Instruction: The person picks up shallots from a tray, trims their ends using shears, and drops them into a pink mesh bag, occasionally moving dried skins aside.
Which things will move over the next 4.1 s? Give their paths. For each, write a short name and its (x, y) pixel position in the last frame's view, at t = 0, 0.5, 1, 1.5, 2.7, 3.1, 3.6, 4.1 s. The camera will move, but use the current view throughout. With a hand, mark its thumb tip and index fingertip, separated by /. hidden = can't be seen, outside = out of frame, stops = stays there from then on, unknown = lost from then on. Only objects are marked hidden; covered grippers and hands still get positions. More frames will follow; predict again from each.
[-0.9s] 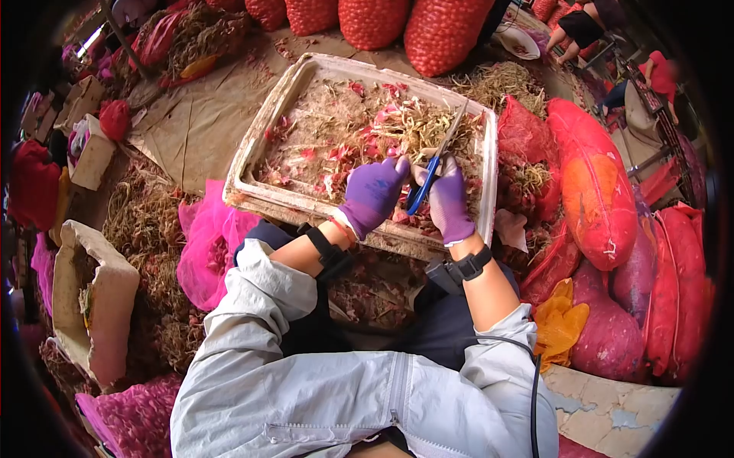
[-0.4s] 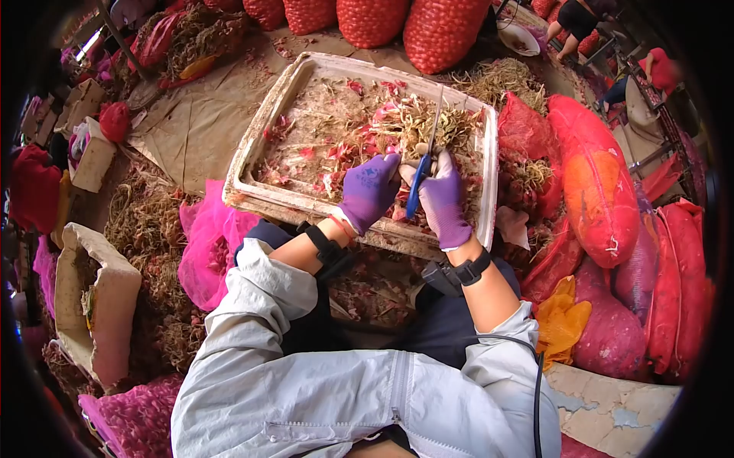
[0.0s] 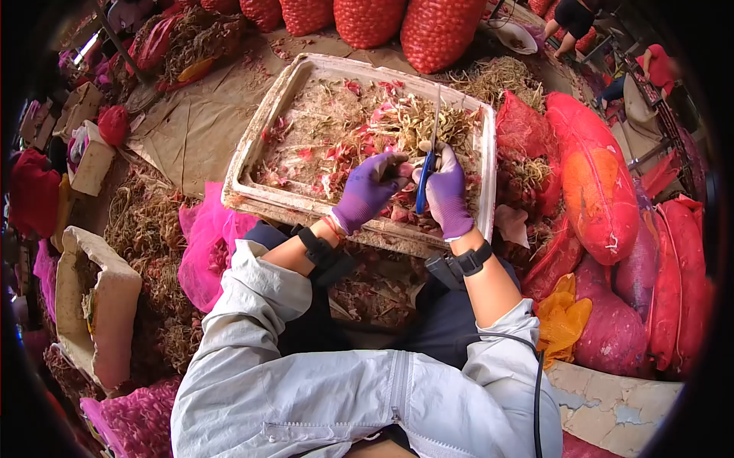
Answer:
blue-handled shears: (431, 155) (432, 154) (434, 151) (438, 156) (393, 176) (392, 174) (397, 177) (406, 175)
small pink shallot: (405, 169) (402, 167) (403, 170) (411, 171) (360, 129) (366, 131) (371, 136) (391, 169)
left hand: (404, 180)/(406, 157) (401, 175)/(403, 156) (390, 166)/(404, 170) (402, 167)/(407, 148) (345, 131)/(354, 131) (353, 133)/(359, 133) (359, 140)/(363, 140) (375, 161)/(385, 166)
right hand: (415, 168)/(422, 148) (415, 167)/(421, 145) (416, 162)/(423, 139) (422, 165)/(428, 144) (372, 191)/(404, 163) (379, 183)/(403, 165) (386, 180)/(397, 176) (398, 182)/(397, 164)

